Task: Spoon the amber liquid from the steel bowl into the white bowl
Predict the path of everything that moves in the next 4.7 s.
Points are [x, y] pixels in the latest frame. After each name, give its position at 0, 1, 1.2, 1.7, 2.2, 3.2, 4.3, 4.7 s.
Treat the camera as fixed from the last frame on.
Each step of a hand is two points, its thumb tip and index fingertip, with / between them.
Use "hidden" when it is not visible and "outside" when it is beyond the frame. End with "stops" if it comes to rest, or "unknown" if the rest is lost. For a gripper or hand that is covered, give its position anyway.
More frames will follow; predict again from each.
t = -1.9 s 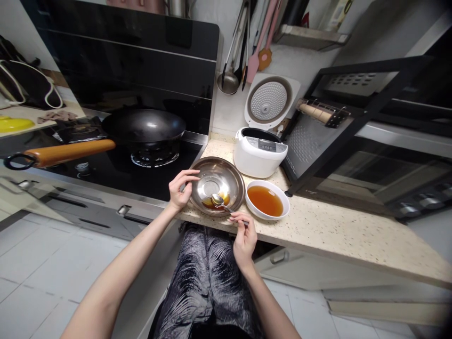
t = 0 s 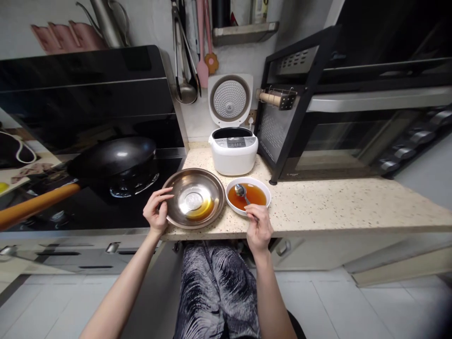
metal spoon: [247, 201] [224, 212] [214, 217] [213, 218] [213, 216] [220, 210] [247, 203] [250, 204]
right hand: [251, 214]/[244, 212] [238, 223]/[232, 225] [224, 222]/[218, 226] [223, 223]/[217, 226] [228, 223]/[220, 226] [235, 218]/[229, 220] [251, 221]/[243, 217] [257, 223]/[252, 220]

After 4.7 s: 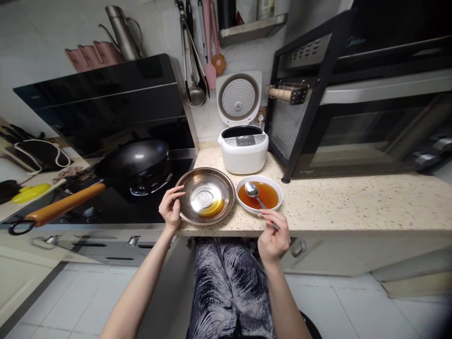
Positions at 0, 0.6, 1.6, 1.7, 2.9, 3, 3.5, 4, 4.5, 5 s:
metal spoon: [261, 202] [223, 216] [224, 215] [224, 215] [228, 210] [229, 209] [242, 200] [256, 201] stops
right hand: [268, 221]/[263, 218] [234, 221]/[227, 223] [237, 220]/[231, 222] [238, 220]/[231, 222] [242, 216]/[236, 218] [243, 214]/[237, 216] [259, 207]/[253, 209] [266, 213]/[260, 213] [259, 218]/[250, 215] [265, 219]/[259, 216]

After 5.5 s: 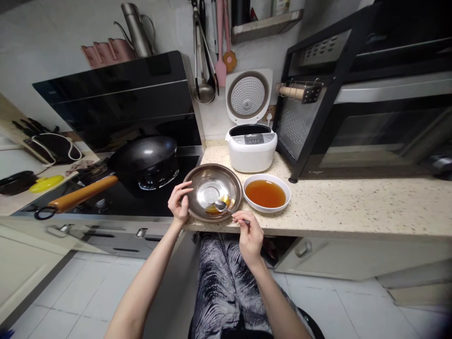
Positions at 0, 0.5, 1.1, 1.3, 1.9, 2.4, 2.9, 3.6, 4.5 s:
metal spoon: [230, 213] [230, 214] [231, 213] [230, 211] [233, 209] [247, 202] [268, 197] [264, 200] [232, 211]
right hand: [242, 218]/[235, 221] [240, 217]/[234, 220] [242, 217]/[236, 219] [244, 216]/[237, 217] [248, 217]/[241, 219] [264, 213]/[257, 214] [269, 214]/[263, 210] [276, 219]/[270, 215] [243, 217]/[237, 218]

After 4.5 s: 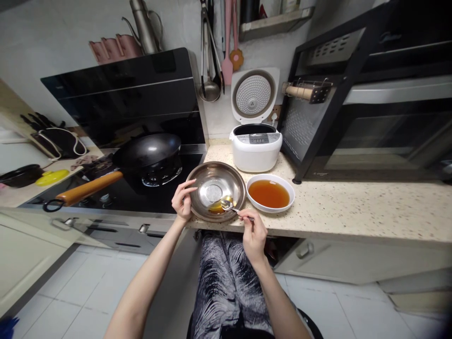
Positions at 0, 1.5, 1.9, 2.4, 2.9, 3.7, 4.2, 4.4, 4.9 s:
metal spoon: [235, 210] [236, 208] [235, 206] [234, 207] [235, 207] [242, 201] [262, 194] [266, 195] [267, 197]
left hand: [188, 194]/[196, 190] [193, 197]/[199, 185] [195, 195]/[199, 185] [195, 195]/[199, 183] stops
right hand: [246, 216]/[240, 217] [248, 215]/[240, 215] [247, 215]/[240, 214] [248, 215]/[241, 215] [250, 212]/[244, 215] [258, 206]/[251, 208] [281, 201]/[276, 201] [285, 205]/[278, 205] [272, 212]/[264, 210]

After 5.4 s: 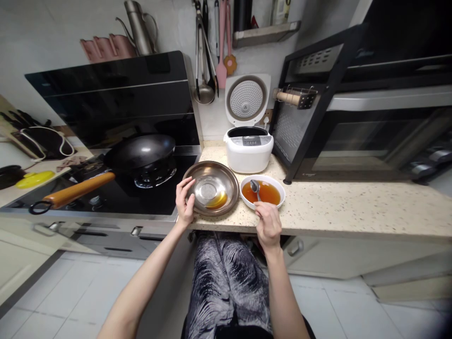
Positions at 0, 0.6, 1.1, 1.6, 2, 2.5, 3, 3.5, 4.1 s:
metal spoon: [258, 196] [237, 203] [229, 207] [230, 208] [230, 206] [228, 209] [229, 207] [240, 198] [260, 197]
right hand: [259, 212]/[250, 209] [250, 213]/[243, 213] [238, 213]/[232, 214] [241, 214]/[235, 214] [238, 216]/[231, 216] [244, 211]/[238, 213] [245, 210]/[239, 211] [257, 204]/[252, 205] [267, 210]/[261, 207]

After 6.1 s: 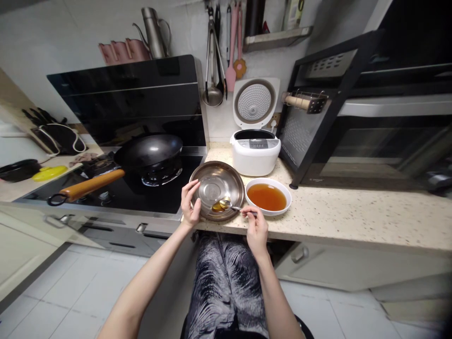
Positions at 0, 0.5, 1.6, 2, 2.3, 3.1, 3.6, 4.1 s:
metal spoon: [236, 208] [229, 211] [247, 202] [265, 199] [266, 200] [263, 200] [266, 200] [237, 207]
right hand: [249, 212]/[243, 212] [245, 210]/[239, 213] [267, 207]/[260, 207] [284, 207]/[278, 207] [278, 213]/[270, 209] [263, 219]/[254, 213] [266, 217]/[260, 213] [245, 216]/[238, 214]

